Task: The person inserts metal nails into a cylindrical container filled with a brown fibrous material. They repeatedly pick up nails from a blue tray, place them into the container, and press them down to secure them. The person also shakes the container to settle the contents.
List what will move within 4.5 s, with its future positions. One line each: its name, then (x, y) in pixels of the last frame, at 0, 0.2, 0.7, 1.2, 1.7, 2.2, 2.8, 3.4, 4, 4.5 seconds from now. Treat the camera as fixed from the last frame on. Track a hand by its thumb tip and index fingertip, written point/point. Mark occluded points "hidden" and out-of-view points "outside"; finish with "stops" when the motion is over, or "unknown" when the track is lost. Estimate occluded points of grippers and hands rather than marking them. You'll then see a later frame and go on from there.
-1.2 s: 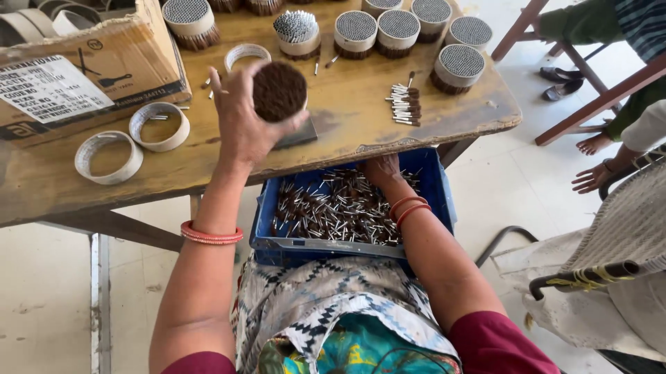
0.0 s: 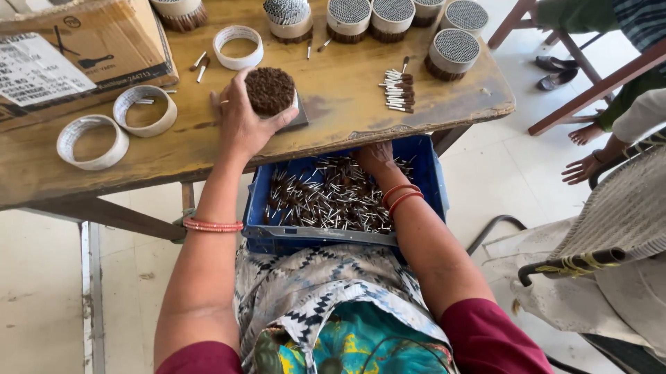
round bundle of brown brush tips in a cardboard ring: (271, 92) (270, 80) (280, 122) (316, 152) (473, 84) (472, 64) stops
empty white cardboard ring: (238, 48) (238, 48) (238, 48) (238, 48) (238, 48) (310, 64) (352, 108) stops
heap of loose metal-ended brush tips: (333, 197) (333, 197) (333, 197) (333, 197) (333, 197) (333, 197) (333, 197) (355, 204) (347, 210) (341, 208)
left hand: (298, 113)/(249, 68) (301, 104)/(253, 53) (248, 116)/(277, 98) (303, 143)/(311, 124) (257, 87)/(238, 59) (302, 94)/(298, 82) (337, 184)/(325, 183) (357, 220)/(360, 214) (366, 209)/(367, 205) (326, 174)/(289, 155)
right hand: (351, 152)/(355, 140) (351, 152)/(355, 138) (307, 208)/(300, 194) (309, 183)/(324, 127) (444, 97)/(511, 67) (439, 96)/(464, 76) (337, 200)/(336, 192) (349, 184)/(347, 181) (354, 183)/(351, 179) (346, 200)/(352, 180)

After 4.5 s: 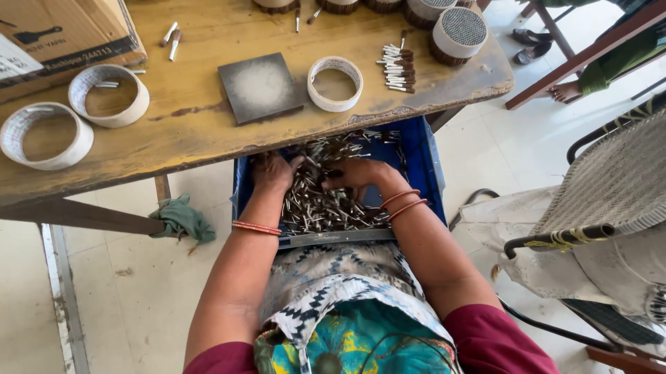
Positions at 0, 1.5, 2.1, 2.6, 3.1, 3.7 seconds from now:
blue plastic tray: (337, 186) (337, 186) (343, 203) (334, 195) stops
heap of loose metal-ended brush tips: (323, 195) (331, 195) (339, 208) (339, 199) stops
left hand: (305, 161)/(264, 142) (342, 165)/(345, 167) (356, 195)/(347, 191) (357, 207)/(351, 183) (336, 156)/(345, 165) (352, 185)/(348, 169)
right hand: (327, 186)/(331, 166) (333, 197)/(337, 173) (346, 257)/(344, 254) (337, 177)/(334, 161) (350, 172)/(346, 160) (361, 165)/(356, 156)

